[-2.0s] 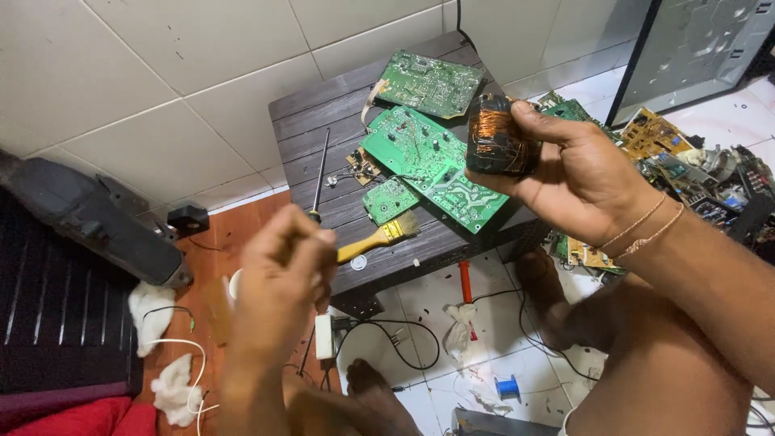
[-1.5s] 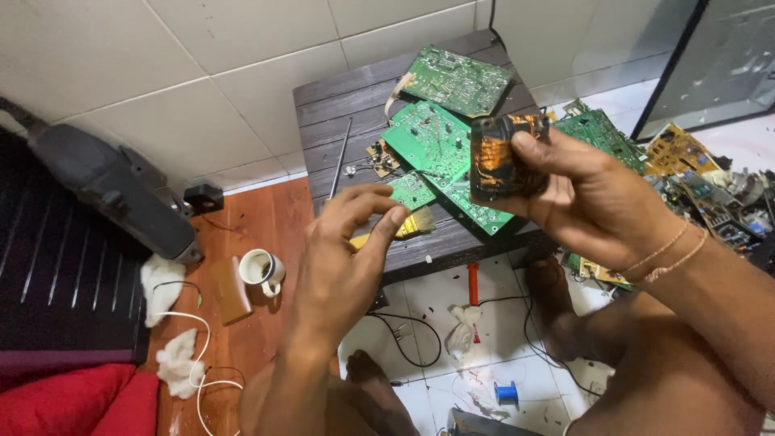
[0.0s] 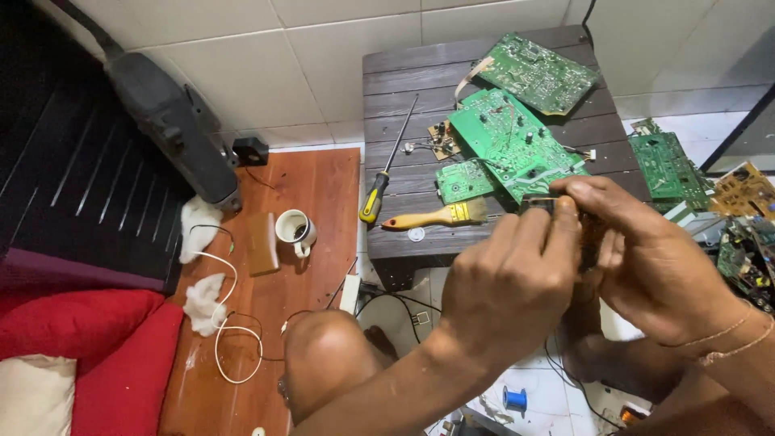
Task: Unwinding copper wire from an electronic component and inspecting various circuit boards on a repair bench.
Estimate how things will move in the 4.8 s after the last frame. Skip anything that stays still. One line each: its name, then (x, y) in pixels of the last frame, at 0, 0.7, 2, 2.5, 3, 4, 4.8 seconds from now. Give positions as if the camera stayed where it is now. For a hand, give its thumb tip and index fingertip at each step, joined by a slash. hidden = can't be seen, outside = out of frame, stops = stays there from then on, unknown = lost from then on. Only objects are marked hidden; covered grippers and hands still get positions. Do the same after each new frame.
black component wound with copper wire: (572, 230) (549, 239) (597, 148) (581, 151) (569, 163) (588, 159) (609, 154)
left hand: (553, 229)/(557, 194) (523, 236)/(536, 216) (473, 264)/(472, 263) (513, 270)/(486, 217) (568, 189)/(542, 193) (564, 198)/(560, 192) (571, 265)/(587, 267)
right hand: (587, 191)/(556, 188) (556, 191)/(519, 195) (652, 101)/(609, 98) (631, 100)/(590, 105) (625, 113)/(585, 116) (631, 108)/(596, 96) (658, 92)/(614, 94)

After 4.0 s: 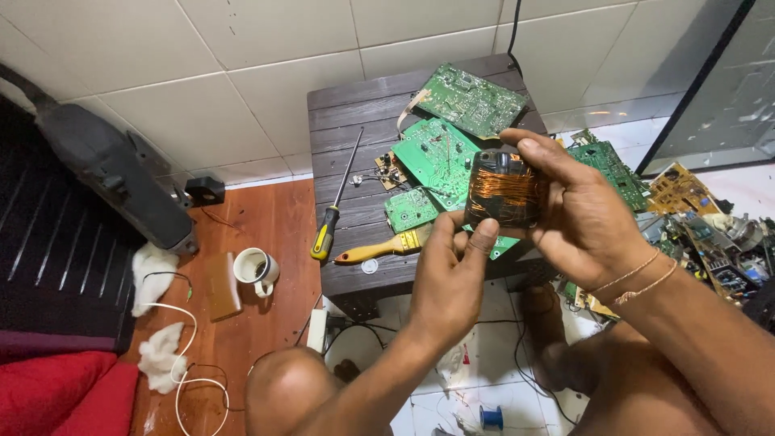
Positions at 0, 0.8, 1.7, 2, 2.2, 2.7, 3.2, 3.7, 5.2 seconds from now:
black component wound with copper wire: (504, 190) (520, 185) (500, 215) (485, 236) (486, 232) (456, 272) (479, 223) (477, 236) (476, 250)
left hand: (487, 227)/(487, 220) (509, 284)/(524, 285) (473, 250)/(483, 260) (463, 236)/(470, 246) (448, 218)/(451, 221) (442, 223)/(446, 228) (489, 264)/(491, 275) (438, 262)/(452, 258) (436, 255)/(440, 255)
right hand: (529, 146)/(503, 135) (549, 130)/(517, 132) (522, 164)/(494, 170) (501, 187)/(476, 193) (506, 181)/(482, 192) (451, 223)/(450, 237) (486, 184)/(477, 194) (486, 193)/(468, 204) (483, 205)/(467, 213)

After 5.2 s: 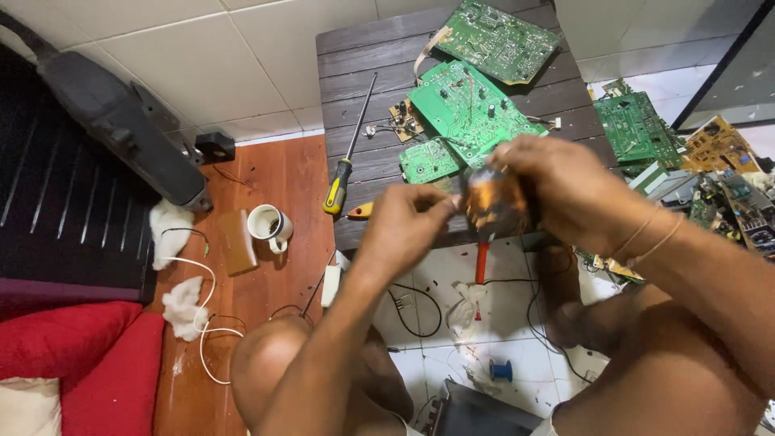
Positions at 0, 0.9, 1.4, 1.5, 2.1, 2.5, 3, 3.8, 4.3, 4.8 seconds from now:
black component wound with copper wire: (496, 201) (476, 195) (518, 153) (524, 153) (498, 206) (504, 187) (530, 185) (543, 200) (544, 200) (546, 189)
left hand: (452, 206)/(456, 207) (492, 204)/(476, 209) (514, 224)/(516, 238) (517, 232)/(519, 245) (454, 196)/(463, 202) (462, 180)/(468, 190) (473, 174)/(472, 172) (486, 185)/(451, 109) (480, 186)/(480, 180) (473, 186)/(478, 168)
right hand: (507, 151)/(488, 160) (481, 162)/(475, 172) (550, 116)/(539, 130) (549, 117)/(535, 128) (494, 151)/(484, 160) (503, 131)/(496, 143) (502, 134)/(487, 153) (501, 143)/(485, 172) (497, 147)/(489, 166) (502, 138)/(490, 157)

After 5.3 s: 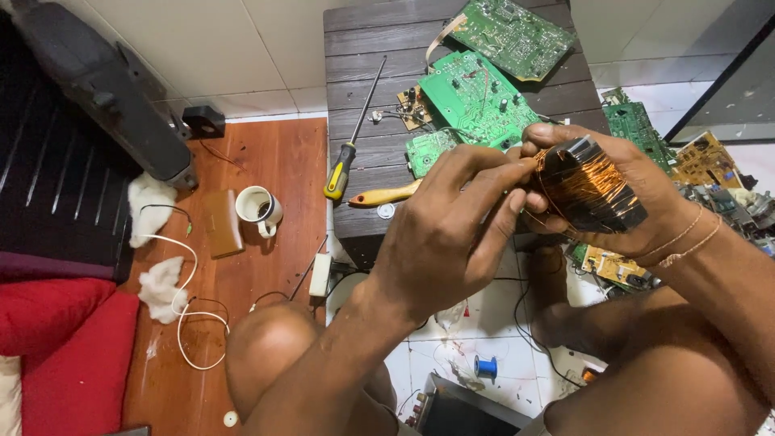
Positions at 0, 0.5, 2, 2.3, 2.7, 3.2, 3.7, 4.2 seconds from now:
left hand: (519, 197)/(526, 163) (560, 271)/(535, 165) (544, 190)/(526, 166) (538, 193)/(521, 149) (528, 190)/(530, 161) (534, 189)/(533, 177) (521, 181)/(519, 188) (510, 176)/(505, 175)
right hand: (553, 129)/(529, 150) (556, 127)/(536, 147) (557, 126)/(538, 143) (553, 121)/(535, 146) (551, 130)/(522, 157) (558, 126)/(523, 152) (564, 120)/(525, 148) (570, 104)/(515, 150)

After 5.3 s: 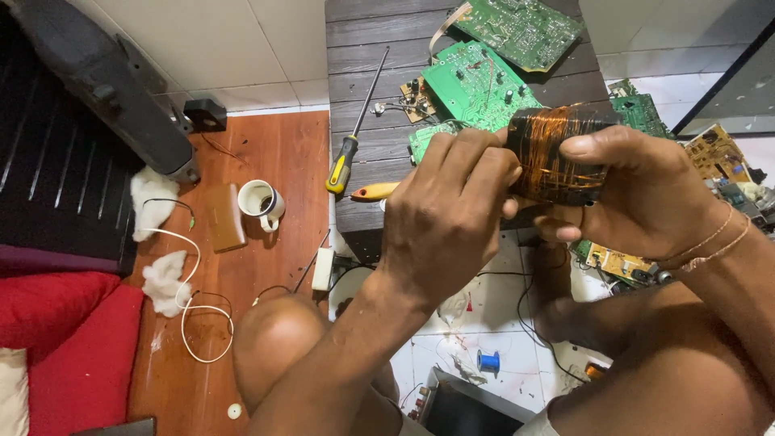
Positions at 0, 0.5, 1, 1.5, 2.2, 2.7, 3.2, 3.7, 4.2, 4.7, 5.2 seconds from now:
left hand: (501, 173)/(505, 167) (500, 160)/(495, 164) (511, 167)/(505, 167) (506, 160)/(508, 156) (501, 168)/(504, 150) (517, 174)/(510, 155) (504, 171)/(511, 158) (512, 171)/(518, 154) (520, 175)/(524, 161) (525, 179)/(528, 168) (513, 181)/(510, 179)
right hand: (581, 147)/(516, 148) (584, 139)/(521, 151) (557, 150)/(512, 162) (552, 152)/(525, 179) (555, 150)/(524, 172) (554, 144)/(525, 167) (553, 147)/(526, 166) (563, 142)/(533, 168) (570, 151)/(537, 165) (556, 173)/(537, 176) (543, 184)/(530, 183)

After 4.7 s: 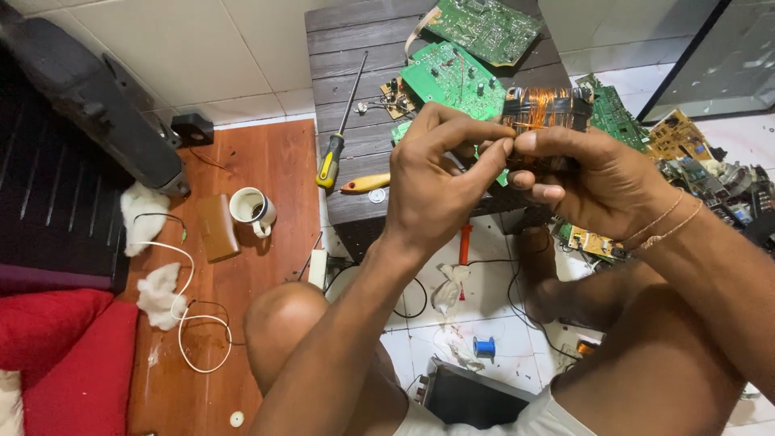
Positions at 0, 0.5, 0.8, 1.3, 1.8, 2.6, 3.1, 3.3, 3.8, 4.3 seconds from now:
black component wound with copper wire: (546, 126) (539, 132) (534, 134) (548, 132) (548, 130) (543, 138) (544, 136) (535, 145) stops
left hand: (504, 146)/(505, 136) (493, 149)/(491, 148) (493, 142)/(492, 144) (505, 146)/(504, 134) (520, 151)/(507, 133) (499, 150)/(497, 149) (496, 148)/(500, 139) (489, 161)/(487, 160) (487, 165)/(503, 150) (483, 164)/(487, 138)
right hand: (532, 142)/(515, 148) (521, 153)/(509, 154) (521, 153)/(509, 164) (543, 133)/(517, 139) (547, 127)/(526, 136) (544, 126)/(513, 134) (542, 129)/(511, 132) (531, 141)/(509, 152) (534, 145)/(505, 152) (539, 137)/(508, 146)

